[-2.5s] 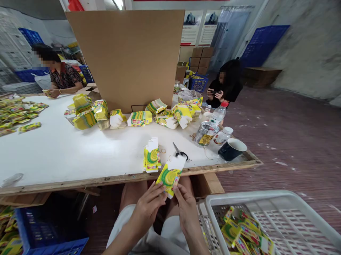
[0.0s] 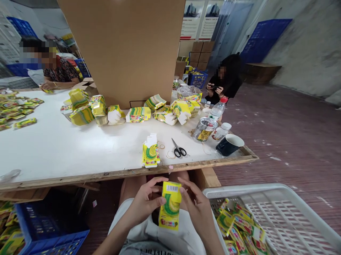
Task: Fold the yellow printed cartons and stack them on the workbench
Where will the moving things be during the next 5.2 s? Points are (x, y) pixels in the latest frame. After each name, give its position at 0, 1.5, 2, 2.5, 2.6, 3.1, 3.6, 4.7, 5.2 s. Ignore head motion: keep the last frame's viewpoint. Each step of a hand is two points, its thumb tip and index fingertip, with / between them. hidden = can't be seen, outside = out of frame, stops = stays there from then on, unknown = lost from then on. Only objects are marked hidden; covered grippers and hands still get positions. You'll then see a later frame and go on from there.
yellow printed carton: (151, 152) (149, 157) (171, 149) (183, 158) (185, 166) (158, 184) (158, 185) (166, 190) (172, 191)
left hand: (170, 200)/(169, 181) (139, 162)/(145, 158) (161, 160)/(167, 154) (170, 179)/(182, 172) (171, 190)/(183, 183) (152, 178)/(162, 173) (156, 181)/(162, 178) (165, 186)/(168, 173) (172, 185)/(172, 171)

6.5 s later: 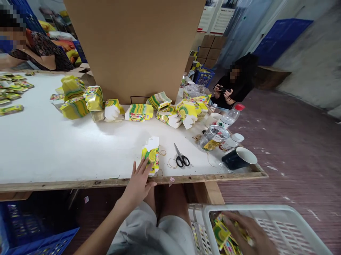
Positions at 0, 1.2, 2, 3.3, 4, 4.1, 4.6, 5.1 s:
yellow printed carton: (151, 157) (169, 190) (171, 211) (227, 238) hidden hidden hidden hidden
yellow printed carton: hidden (150, 160) (150, 160) (150, 160) (151, 159) (151, 159) (166, 181) (158, 190)
left hand: (156, 180)/(158, 163) (167, 189)/(167, 178) (171, 211)/(171, 181) (182, 209)/(183, 183) (151, 176)/(157, 167) (149, 177)/(156, 173) (155, 186)/(156, 172) (153, 190)/(161, 190)

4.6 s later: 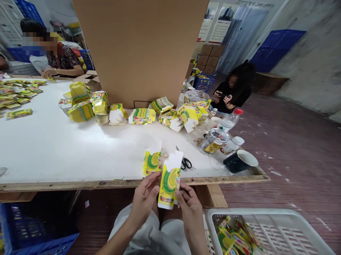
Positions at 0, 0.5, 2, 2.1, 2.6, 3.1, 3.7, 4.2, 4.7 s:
yellow printed carton: (170, 181) (163, 189) (178, 210) (177, 210) (175, 210) (177, 216) (245, 235) hidden hidden
yellow printed carton: (152, 161) (152, 161) (152, 161) (152, 161) (152, 161) (152, 161) (152, 161) (162, 172) (164, 183)
left hand: (159, 187)/(160, 173) (158, 189)/(165, 190) (176, 213)/(173, 181) (176, 211)/(176, 184) (173, 210)/(178, 189) (178, 212)/(179, 190) (165, 185)/(166, 170) (160, 190)/(167, 184) (156, 180)/(163, 174)
right hand: (176, 189)/(178, 184) (170, 194)/(170, 188) (187, 194)/(188, 184) (190, 195)/(187, 186) (179, 200)/(180, 189) (185, 202)/(182, 193) (242, 223)/(240, 212) (173, 186)/(170, 188) (173, 195)/(172, 200)

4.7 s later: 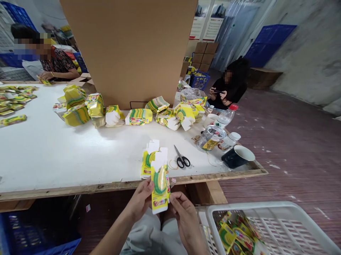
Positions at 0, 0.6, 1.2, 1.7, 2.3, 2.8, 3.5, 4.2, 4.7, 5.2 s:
yellow printed carton: (160, 182) (163, 186) (171, 205) (170, 204) (173, 210) hidden hidden hidden hidden hidden
yellow printed carton: (149, 159) (149, 159) (149, 159) (149, 159) (149, 159) (153, 162) (164, 186) (162, 191) (167, 190) (169, 197)
left hand: (153, 180)/(161, 173) (161, 182)/(166, 182) (168, 204)/(167, 187) (168, 201)/(169, 185) (175, 207)/(173, 188) (156, 185)/(159, 168) (159, 182)/(164, 175) (164, 190)/(170, 182) (166, 187)/(167, 184) (166, 201)/(165, 182)
right hand: (171, 194)/(171, 199) (168, 196)/(166, 201) (178, 194)/(176, 187) (183, 191)/(181, 181) (177, 193)/(174, 185) unknown

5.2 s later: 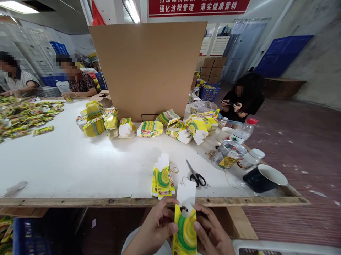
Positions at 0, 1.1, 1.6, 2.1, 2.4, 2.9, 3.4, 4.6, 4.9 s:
yellow printed carton: (185, 224) (183, 234) (192, 240) hidden hidden hidden hidden hidden hidden
yellow printed carton: (164, 176) (164, 176) (164, 176) (166, 181) (168, 184) (173, 195) (172, 213) (183, 239) (181, 232)
left hand: (181, 227)/(178, 204) (182, 226)/(182, 206) (188, 231)/(185, 211) (165, 205)/(172, 192) (167, 223)/(177, 209) (162, 206)/(164, 197) (167, 204)/(172, 197) (180, 234)/(180, 206) (179, 229)/(181, 206)
right hand: (194, 220)/(191, 206) (188, 217)/(188, 204) (196, 216)/(192, 211) (248, 240)/(247, 232) (184, 203)/(184, 212) (182, 192)/(184, 189) (180, 213)/(177, 210) (200, 216)/(198, 210) (187, 220)/(185, 205)

